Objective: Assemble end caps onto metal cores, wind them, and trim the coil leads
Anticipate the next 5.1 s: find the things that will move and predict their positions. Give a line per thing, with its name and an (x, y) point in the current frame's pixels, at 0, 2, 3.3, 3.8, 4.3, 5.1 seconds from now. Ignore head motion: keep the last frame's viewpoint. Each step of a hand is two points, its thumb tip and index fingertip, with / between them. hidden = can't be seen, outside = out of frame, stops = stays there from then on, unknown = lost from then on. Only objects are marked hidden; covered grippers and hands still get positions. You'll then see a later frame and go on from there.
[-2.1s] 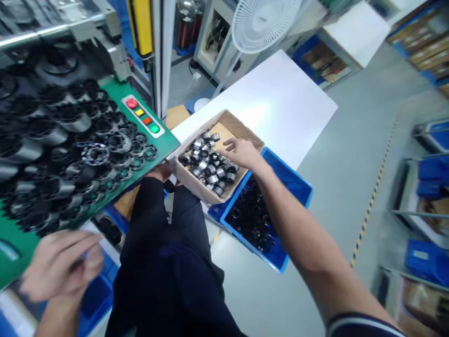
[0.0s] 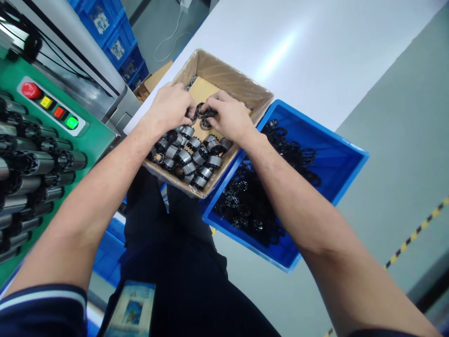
blue-handled cutting pliers: outside outside (5, 253) outside hidden hidden
bunch of black-capped metal cores: (205, 116) outside hidden hidden hidden hidden
left hand: (189, 122)/(191, 121) outside outside outside (87, 233)/(92, 224) (208, 128)/(210, 128)
right hand: (212, 121)/(199, 114) outside (53, 254)/(63, 230) (129, 221)/(138, 204) (212, 167)/(216, 147) (227, 137)/(219, 134)

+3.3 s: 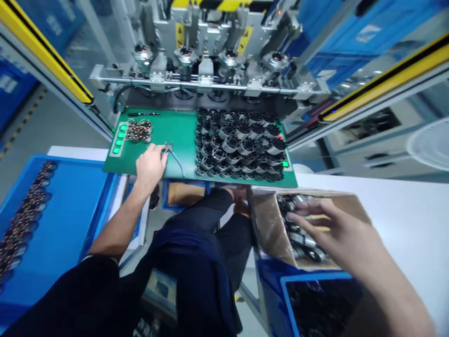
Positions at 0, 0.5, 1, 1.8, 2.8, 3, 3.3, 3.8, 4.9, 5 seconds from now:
blue-handled cutting pliers: (170, 156) (133, 161) hidden hidden hidden hidden hidden (127, 156) stops
bunch of black-capped metal cores: hidden hidden hidden (336, 248) (335, 237) (336, 237) (328, 233) (255, 227) (181, 133) (182, 127)
left hand: (164, 154)/(164, 150) (126, 159)/(122, 160) (267, 213)/(265, 210) (326, 230)/(326, 231) (309, 237)/(322, 225) (318, 239)/(334, 230) (290, 244)/(293, 238) (172, 202)/(168, 177) (191, 146)/(173, 127) (193, 141)/(174, 121)
right hand: (287, 215)/(297, 211) (300, 236)/(305, 233) (326, 258)/(334, 249) (341, 251)/(329, 241) (337, 247)/(323, 232) (331, 241)/(316, 229) (320, 235)/(314, 231) (263, 238)/(250, 233) (246, 262)/(239, 246) (249, 269)/(241, 252)

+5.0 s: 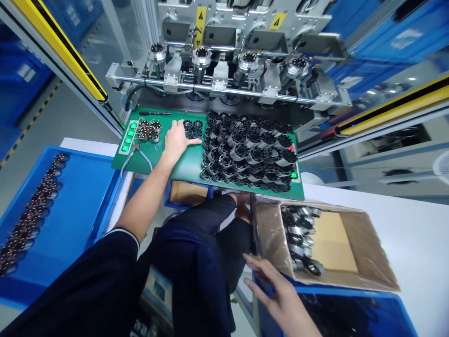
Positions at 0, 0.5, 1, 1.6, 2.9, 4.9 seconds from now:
bunch of black-capped metal cores: (192, 129) (196, 118) stops
bunch of black-capped metal cores: hidden hidden hidden (319, 263) (310, 258) (186, 159)
left hand: (202, 143)/(184, 122) (205, 133)/(191, 110) (229, 165)/(228, 147) (312, 242)/(308, 240) (310, 255)/(309, 250) (199, 175)/(177, 148)
right hand: (247, 276)/(240, 258) (241, 279)/(236, 259) (296, 283)/(292, 267) (325, 270)/(317, 259) (302, 257)/(305, 257) (179, 153)/(179, 158)

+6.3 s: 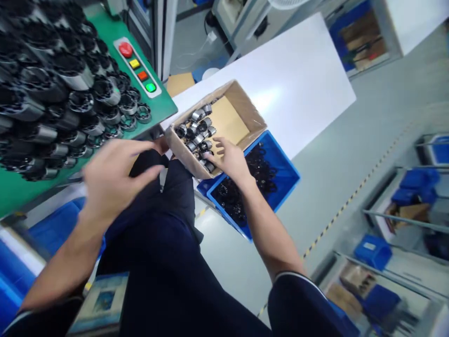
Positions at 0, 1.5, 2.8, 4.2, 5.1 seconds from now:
bunch of black-capped metal cores: hidden (220, 141) (222, 140) (7, 195) hidden
right hand: (208, 158)/(209, 144) (216, 146)/(220, 140) (219, 144)/(221, 140) (15, 194)/(16, 205) (211, 163)/(208, 162)

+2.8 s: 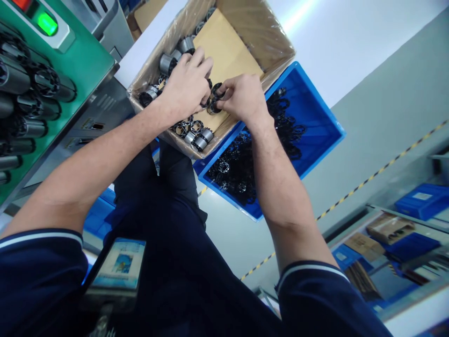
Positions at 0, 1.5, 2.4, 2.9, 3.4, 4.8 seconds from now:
bunch of black-capped metal cores: (215, 98) outside hidden hidden outside hidden
black-capped metal core: hidden hidden hidden (197, 120) outside hidden
left hand: (209, 114)/(201, 107) outside unknown
right hand: (213, 104)/(215, 98) outside (196, 138)/(194, 137) (184, 123)/(189, 118) outside/(2, 253) (196, 108)/(185, 89)

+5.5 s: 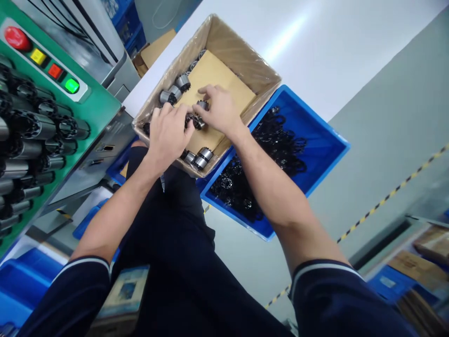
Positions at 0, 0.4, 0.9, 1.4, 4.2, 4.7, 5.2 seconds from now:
bunch of black-capped metal cores: (201, 112) (208, 117) (211, 121) (208, 119) hidden outside outside
left hand: (189, 121)/(190, 115) (198, 114)/(196, 117) (226, 80)/(207, 72) (202, 103)/(201, 98) outside outside outside
right hand: (196, 107)/(195, 97) (203, 117)/(202, 114) (212, 134)/(212, 130) (208, 134)/(205, 117) unknown

